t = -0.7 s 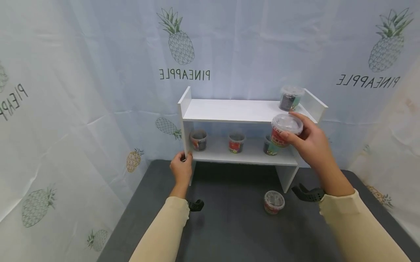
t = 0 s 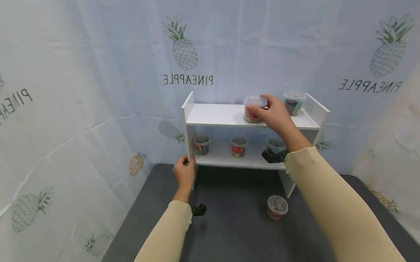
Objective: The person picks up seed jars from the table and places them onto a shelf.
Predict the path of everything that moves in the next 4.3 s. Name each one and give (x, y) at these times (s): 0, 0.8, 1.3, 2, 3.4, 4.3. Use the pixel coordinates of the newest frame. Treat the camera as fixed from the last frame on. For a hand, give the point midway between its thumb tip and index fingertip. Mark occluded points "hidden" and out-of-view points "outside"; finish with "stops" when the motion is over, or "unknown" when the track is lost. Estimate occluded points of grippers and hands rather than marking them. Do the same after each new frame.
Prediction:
clear seed jar with red label: (255, 109) (245, 104) stops
right hand: (255, 99) (245, 96) (246, 97) (254, 92) (277, 201) (277, 203)

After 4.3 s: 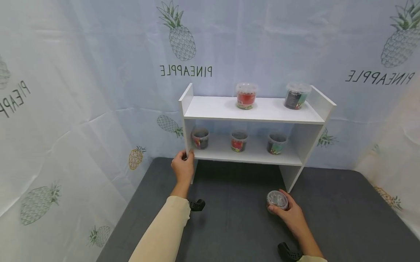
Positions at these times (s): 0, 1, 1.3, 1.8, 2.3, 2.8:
clear seed jar with red label and dark contents: (277, 202) (263, 192) (244, 158) (215, 102) (203, 99) (202, 97)
right hand: (277, 199) (266, 189) (246, 155) (215, 96) (203, 92) (202, 90)

